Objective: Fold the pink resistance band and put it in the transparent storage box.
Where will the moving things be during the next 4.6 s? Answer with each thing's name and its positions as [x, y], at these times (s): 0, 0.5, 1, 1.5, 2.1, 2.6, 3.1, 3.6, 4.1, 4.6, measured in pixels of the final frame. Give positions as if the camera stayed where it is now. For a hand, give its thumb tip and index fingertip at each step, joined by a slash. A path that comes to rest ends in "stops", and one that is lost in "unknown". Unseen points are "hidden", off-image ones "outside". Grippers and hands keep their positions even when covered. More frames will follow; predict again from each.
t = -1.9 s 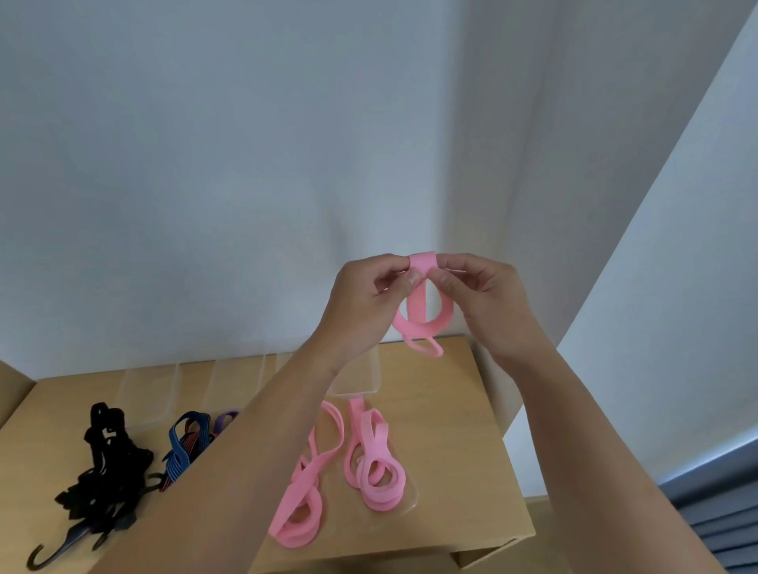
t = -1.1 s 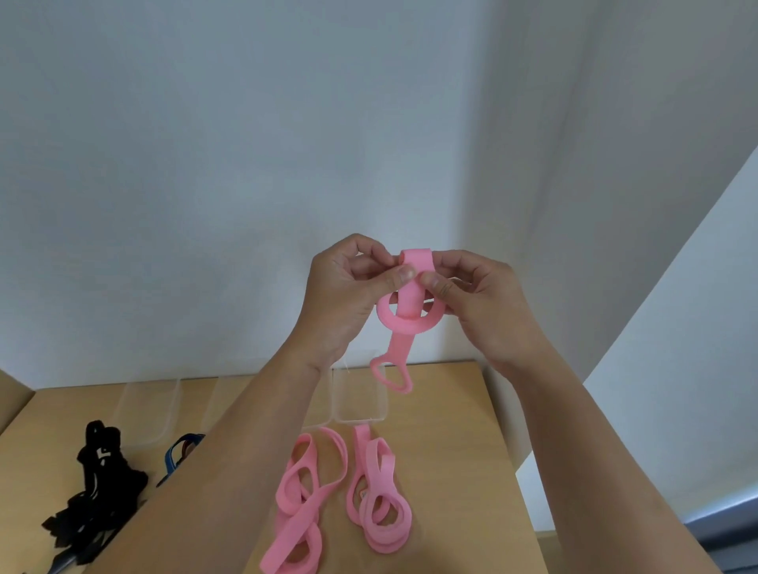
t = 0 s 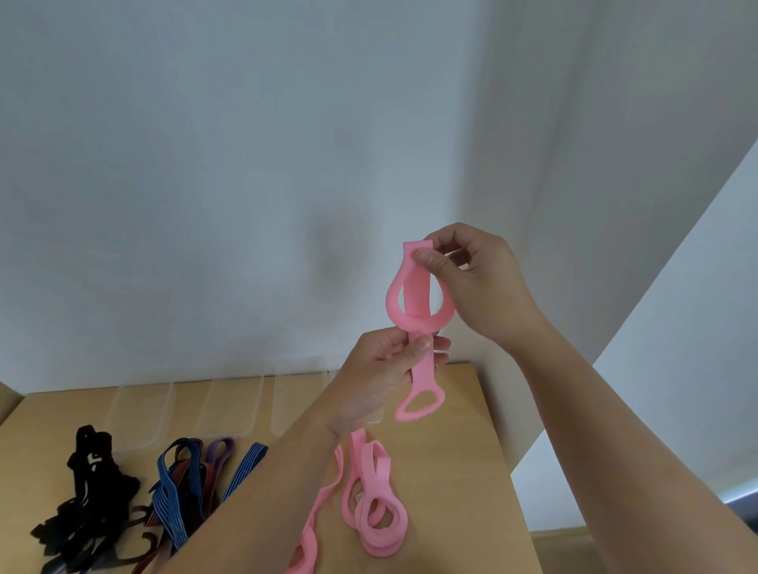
pink resistance band with loop handles: [419, 317] [423, 341] [418, 346] [403, 347] [412, 365] [386, 388] [349, 420] [296, 422] [262, 414] [295, 402]
left hand: [428, 336]/[437, 335] [424, 324]/[434, 345] [392, 295]/[421, 313] [408, 330]/[411, 304] [416, 376]/[421, 361] [391, 397]/[391, 384] [364, 436]/[367, 404] [301, 440]/[321, 402] [247, 382]/[259, 396] [274, 381]/[293, 380]
right hand: [422, 249]/[421, 255] [426, 267]/[425, 272] [446, 340]/[438, 339] [472, 370]/[429, 348] [428, 332]/[429, 334] [408, 351]/[401, 357] [370, 390]/[369, 389] [294, 420]/[288, 403] [279, 387]/[272, 381] [319, 372]/[315, 380]

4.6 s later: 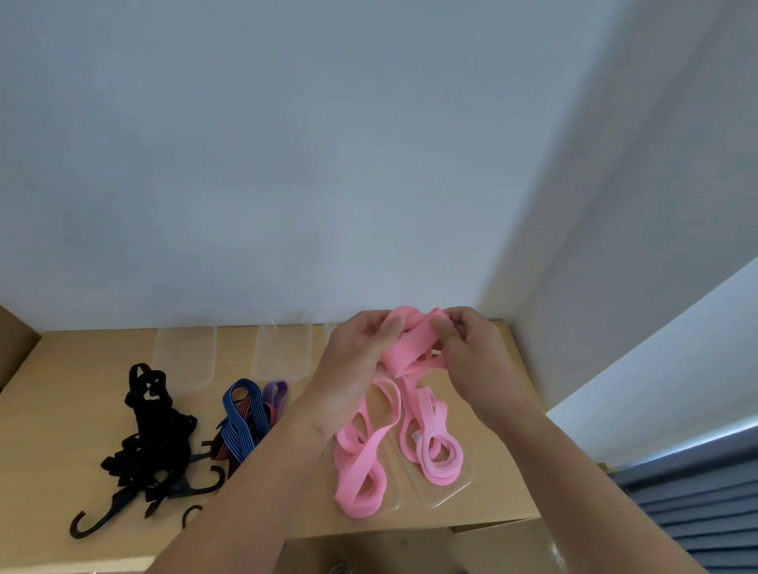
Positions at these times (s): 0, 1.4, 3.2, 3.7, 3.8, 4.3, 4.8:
pink resistance band with loop handles: [413, 341] [410, 322] [412, 331] stops
pink resistance band with loop handles: [434, 433] [434, 433] [437, 439] [441, 440] [444, 435] [475, 394] [520, 319]
left hand: [403, 320]/[408, 321] [392, 314]/[402, 312] [426, 451]/[432, 452] [433, 434]/[435, 440] [435, 414]/[437, 414] [475, 351]/[482, 351] [522, 313]/[519, 309]
right hand: [439, 314]/[429, 322] [421, 338]/[418, 342] [456, 450]/[454, 441] [456, 438]/[443, 430] [456, 423]/[444, 413] [489, 372]/[473, 358] [528, 310]/[526, 310]

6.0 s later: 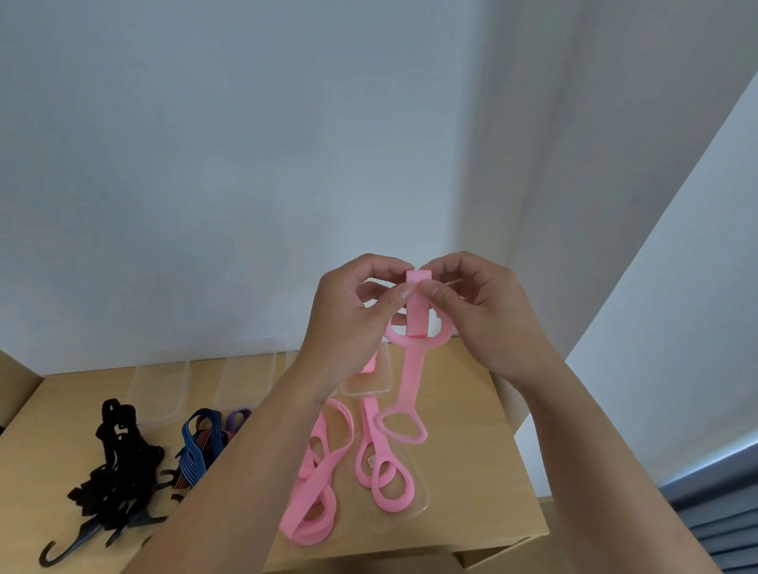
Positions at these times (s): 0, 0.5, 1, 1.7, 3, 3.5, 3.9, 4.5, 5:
pink resistance band with loop handles: [416, 337] [431, 326] [415, 335] [403, 322] [381, 330] [369, 333] [337, 359] [273, 386] [257, 397]
left hand: [409, 285]/[412, 274] [432, 351]/[436, 329] [421, 322]/[426, 334] [383, 314]/[403, 312] [366, 279]/[374, 277] [375, 325]/[383, 317] [334, 354]/[337, 329] [253, 373]/[265, 356] [252, 386]/[268, 370]
right hand: [426, 280]/[422, 281] [445, 273]/[441, 275] [437, 300]/[425, 300] [418, 346]/[406, 338] [401, 370]/[390, 358] [386, 315]/[399, 345] [347, 345]/[343, 359] [295, 383]/[289, 362] [263, 381]/[247, 369]

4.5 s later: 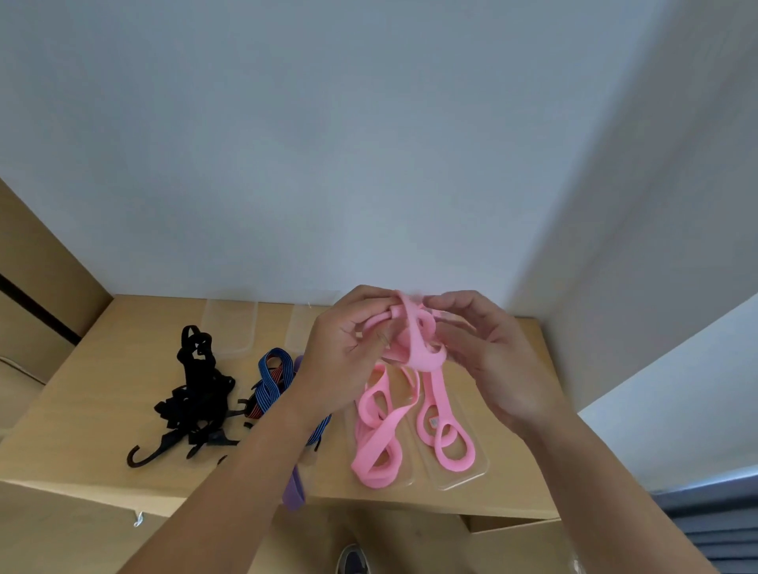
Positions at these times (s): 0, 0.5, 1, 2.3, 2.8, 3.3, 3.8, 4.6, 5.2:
pink resistance band with loop handles: [413, 333] [404, 340] [417, 327] [438, 296] [440, 336] [435, 339] [430, 339] [434, 343] [434, 343]
left hand: [395, 317]/[410, 302] [389, 329]/[413, 316] [412, 311]/[432, 319] [433, 295]/[434, 288] [432, 334]/[431, 329] [427, 324]/[429, 323] [421, 324]/[419, 318] [435, 341]/[426, 318] [418, 384]/[419, 396]
right hand: [434, 333]/[430, 312] [420, 326]/[405, 312] [429, 309]/[424, 310] [457, 285]/[445, 291] [452, 337]/[458, 334] [449, 344]/[445, 338] [437, 343]/[431, 349] [461, 345]/[464, 327] [469, 391]/[472, 381]

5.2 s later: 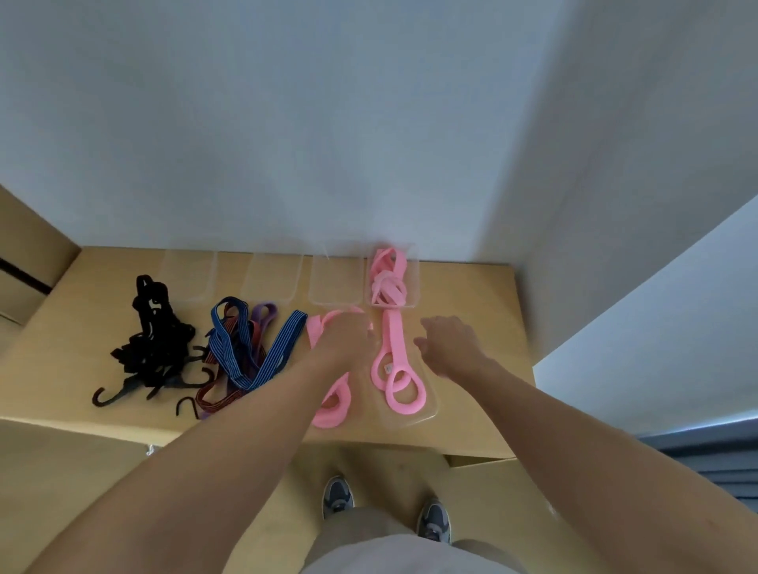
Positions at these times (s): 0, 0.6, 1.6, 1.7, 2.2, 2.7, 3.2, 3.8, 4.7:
pink resistance band with loop handles: [398, 361] [401, 365] [428, 279] [435, 259] [469, 268] [489, 269] [495, 262] [501, 264] [502, 240]
left hand: [364, 331]/[364, 343] [392, 378]/[387, 363] [431, 266]/[437, 254] [437, 250]/[445, 236] [468, 213]/[466, 191] [505, 211]/[506, 169] [500, 204]/[496, 179] [509, 268]/[510, 256] [515, 221]/[512, 258]
right hand: [417, 337]/[425, 328] [417, 376]/[421, 363] [445, 267]/[438, 257] [458, 250]/[447, 238] [490, 204]/[480, 196] [519, 207]/[508, 185] [517, 198]/[500, 178] [539, 179]/[521, 170] [575, 154]/[549, 159]

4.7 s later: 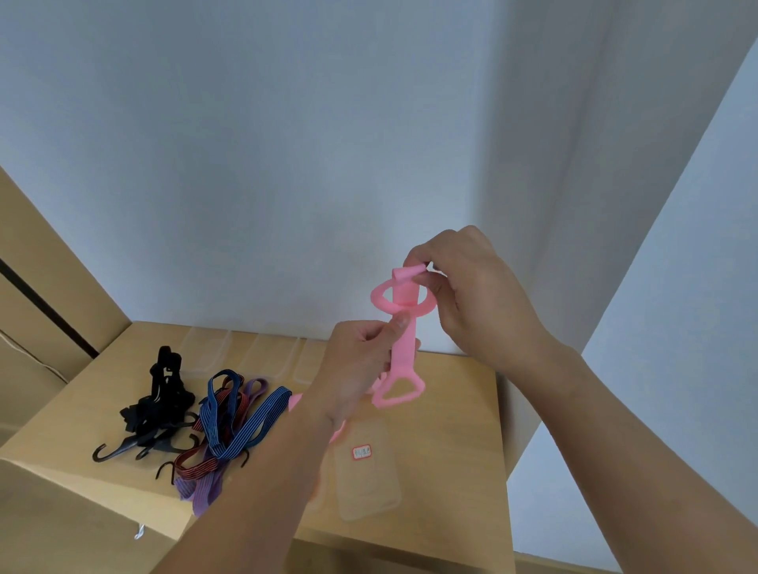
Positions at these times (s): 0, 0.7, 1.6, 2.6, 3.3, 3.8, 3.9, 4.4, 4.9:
pink resistance band with loop handles: [404, 328] [413, 344] [391, 345] [311, 298] [314, 294] [303, 299] [304, 303] [307, 301] [310, 292]
left hand: [407, 313]/[415, 343] [389, 285]/[420, 307] [395, 339]/[400, 322] [318, 302]/[325, 292] [311, 301]/[329, 292] [298, 278]/[307, 288] [298, 284]/[306, 286] [294, 283]/[309, 286] [297, 275]/[308, 281]
right hand: [429, 266]/[411, 269] [462, 343]/[427, 336] [404, 335]/[397, 327] [325, 278]/[327, 282] [312, 288]/[315, 283] [323, 288]/[317, 291] [325, 289]/[316, 292] [330, 280]/[321, 289] [333, 272]/[326, 286]

